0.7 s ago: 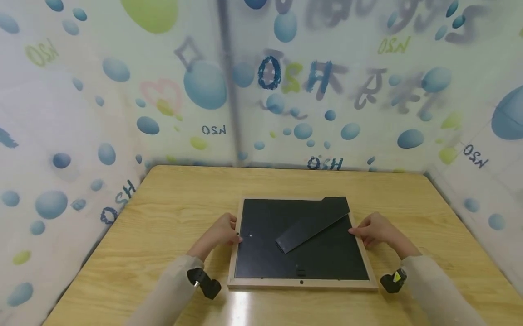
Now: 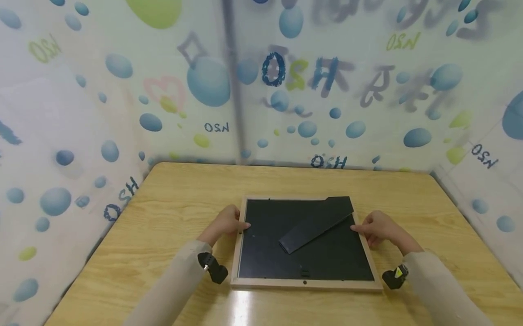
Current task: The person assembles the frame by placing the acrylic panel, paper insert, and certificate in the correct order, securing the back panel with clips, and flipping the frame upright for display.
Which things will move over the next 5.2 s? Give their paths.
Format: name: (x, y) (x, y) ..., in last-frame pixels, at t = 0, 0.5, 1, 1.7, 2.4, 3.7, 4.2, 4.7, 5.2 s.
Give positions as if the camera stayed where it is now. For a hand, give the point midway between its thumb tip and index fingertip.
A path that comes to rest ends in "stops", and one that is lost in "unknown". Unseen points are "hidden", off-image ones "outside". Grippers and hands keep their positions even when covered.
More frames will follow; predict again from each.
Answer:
left hand: (241, 225) (241, 223) (258, 269) (258, 275) (256, 274) (257, 273) (257, 272) (262, 264) (263, 212)
right hand: (354, 233) (356, 235) (339, 275) (342, 278) (345, 277) (347, 277) (346, 277) (341, 271) (354, 234)

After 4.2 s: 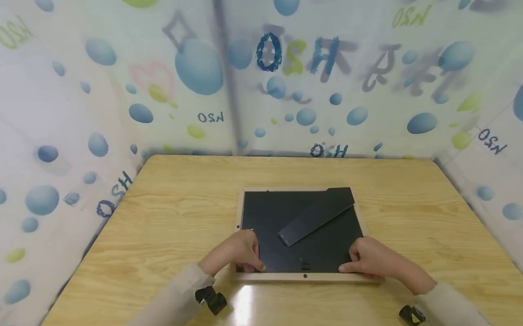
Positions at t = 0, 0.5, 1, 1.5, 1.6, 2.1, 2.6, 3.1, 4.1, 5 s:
left hand: (256, 268) (261, 260) (261, 206) (265, 197) (265, 197) (264, 202) (264, 204) (284, 226) (291, 232) (287, 231)
right hand: (347, 271) (341, 266) (355, 227) (361, 231) (360, 232) (360, 234) (360, 233) (358, 213) (351, 198) (339, 189)

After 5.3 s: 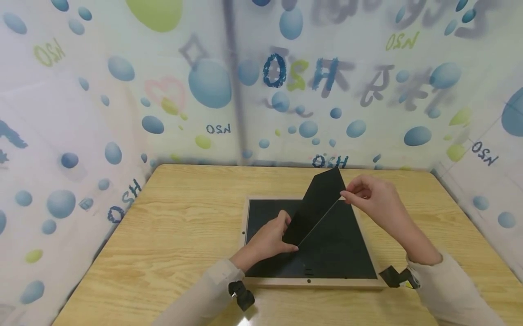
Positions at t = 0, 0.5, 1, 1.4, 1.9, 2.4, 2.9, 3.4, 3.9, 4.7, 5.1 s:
left hand: (290, 236) (286, 239) (275, 241) (250, 250) (235, 265) (234, 274) (235, 274) (234, 280) (233, 286) (230, 279) (231, 267)
right hand: (341, 195) (350, 195) (357, 201) (365, 225) (375, 260) (376, 277) (374, 279) (379, 284) (388, 291) (402, 286) (410, 270)

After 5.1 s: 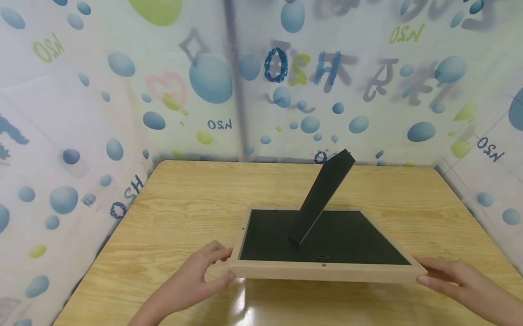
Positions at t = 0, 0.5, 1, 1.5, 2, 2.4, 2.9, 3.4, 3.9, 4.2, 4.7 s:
wooden picture frame with black stand: (315, 238) (314, 234) (315, 232) (315, 232) (314, 222) (313, 216) (313, 215) (312, 214) (310, 219) (309, 221) (309, 225)
left hand: (231, 263) (229, 251) (228, 245) (228, 240) (227, 226) (227, 219) (229, 217) (227, 214) (222, 210) stops
right hand: (412, 267) (415, 257) (422, 248) (429, 241) (417, 225) (410, 219) (402, 215) (402, 211) (401, 211) stops

